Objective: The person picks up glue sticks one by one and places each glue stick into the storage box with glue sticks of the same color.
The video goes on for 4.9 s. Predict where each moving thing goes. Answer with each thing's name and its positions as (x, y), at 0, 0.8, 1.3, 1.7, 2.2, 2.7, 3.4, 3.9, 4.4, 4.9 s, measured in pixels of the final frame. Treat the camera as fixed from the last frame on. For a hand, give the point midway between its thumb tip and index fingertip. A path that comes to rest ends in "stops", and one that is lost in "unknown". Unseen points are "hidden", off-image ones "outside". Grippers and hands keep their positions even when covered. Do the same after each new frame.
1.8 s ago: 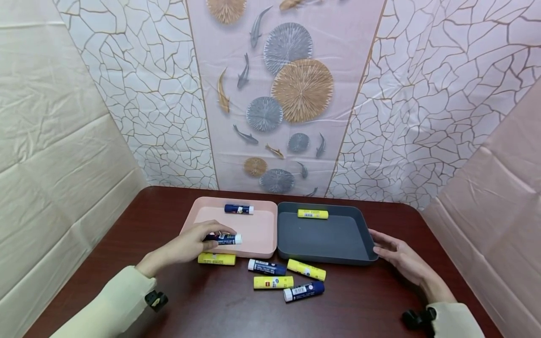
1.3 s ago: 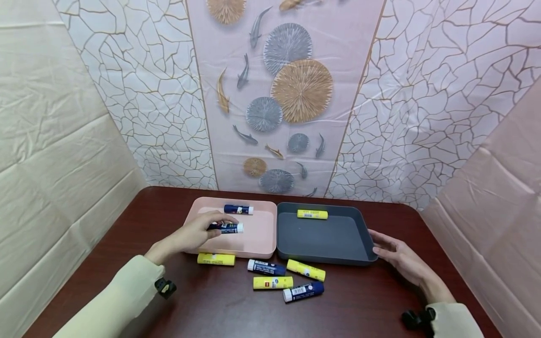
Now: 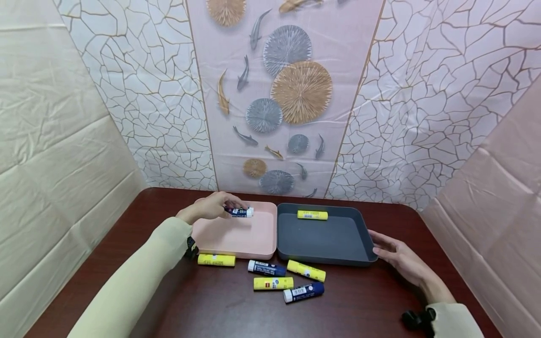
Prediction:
left hand: (245, 213) (246, 214) (246, 213) (246, 215) (247, 217) (247, 214) (246, 206) (248, 220) (259, 237) (266, 247)

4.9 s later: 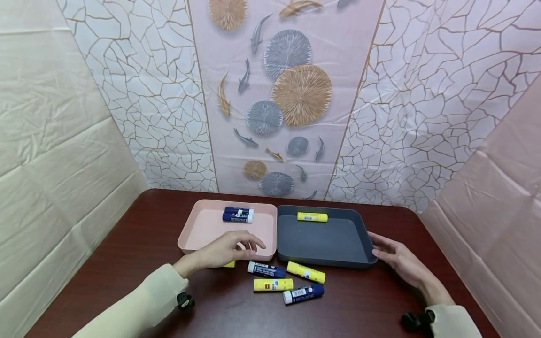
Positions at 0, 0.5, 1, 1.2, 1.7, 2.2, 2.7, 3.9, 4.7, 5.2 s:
yellow glue stick: (273, 284) (273, 284) (273, 284) (273, 284) (274, 285) (273, 285) (262, 284) (260, 287) (269, 271) (278, 262)
left hand: (266, 249) (270, 259) (275, 272) (277, 276) (276, 280) (274, 280) (265, 281) (267, 288) (277, 270) (286, 260)

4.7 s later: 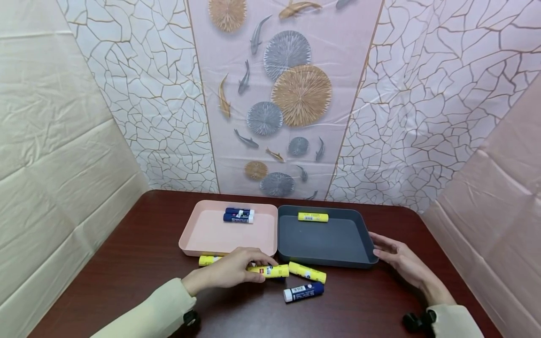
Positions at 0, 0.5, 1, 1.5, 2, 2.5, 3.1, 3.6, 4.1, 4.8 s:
yellow glue stick: (270, 271) (278, 262) (288, 249) (295, 242) (303, 230) (310, 222) (316, 217) (321, 215) (319, 216) (318, 223)
left hand: (278, 270) (286, 260) (296, 248) (302, 241) (309, 229) (314, 221) (321, 216) (326, 214) (324, 215) (323, 221)

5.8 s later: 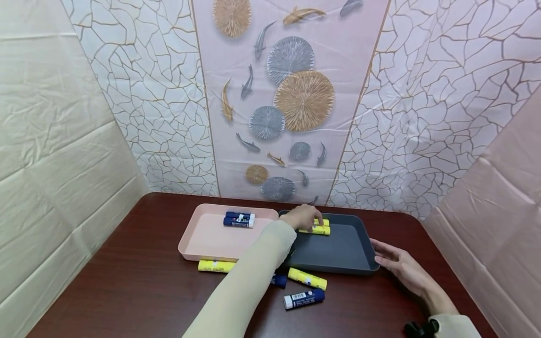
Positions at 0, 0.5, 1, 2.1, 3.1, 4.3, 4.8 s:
left hand: (323, 227) (327, 217) (318, 213) (300, 246) (305, 281) (314, 298) (312, 298)

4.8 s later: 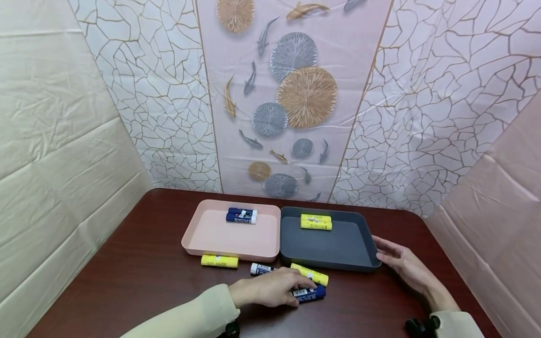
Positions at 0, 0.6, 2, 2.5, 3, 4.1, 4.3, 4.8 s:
blue glue stick with white end: (307, 294) (307, 295) (281, 247) (258, 227) (249, 221) (243, 220) stops
left hand: (313, 294) (313, 294) (285, 247) (263, 227) (255, 220) (247, 220) stops

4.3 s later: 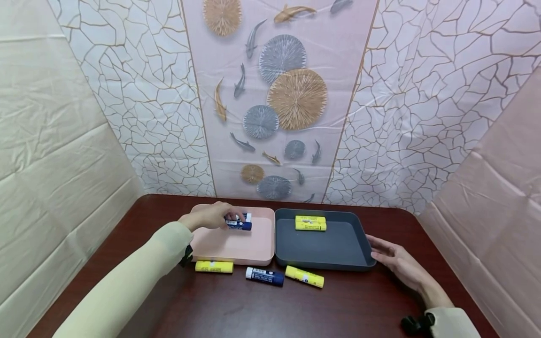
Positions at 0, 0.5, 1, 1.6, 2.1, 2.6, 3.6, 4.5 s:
left hand: (241, 224) (240, 226) (241, 225) (241, 226) (240, 225) (243, 221) (233, 237) (227, 262)

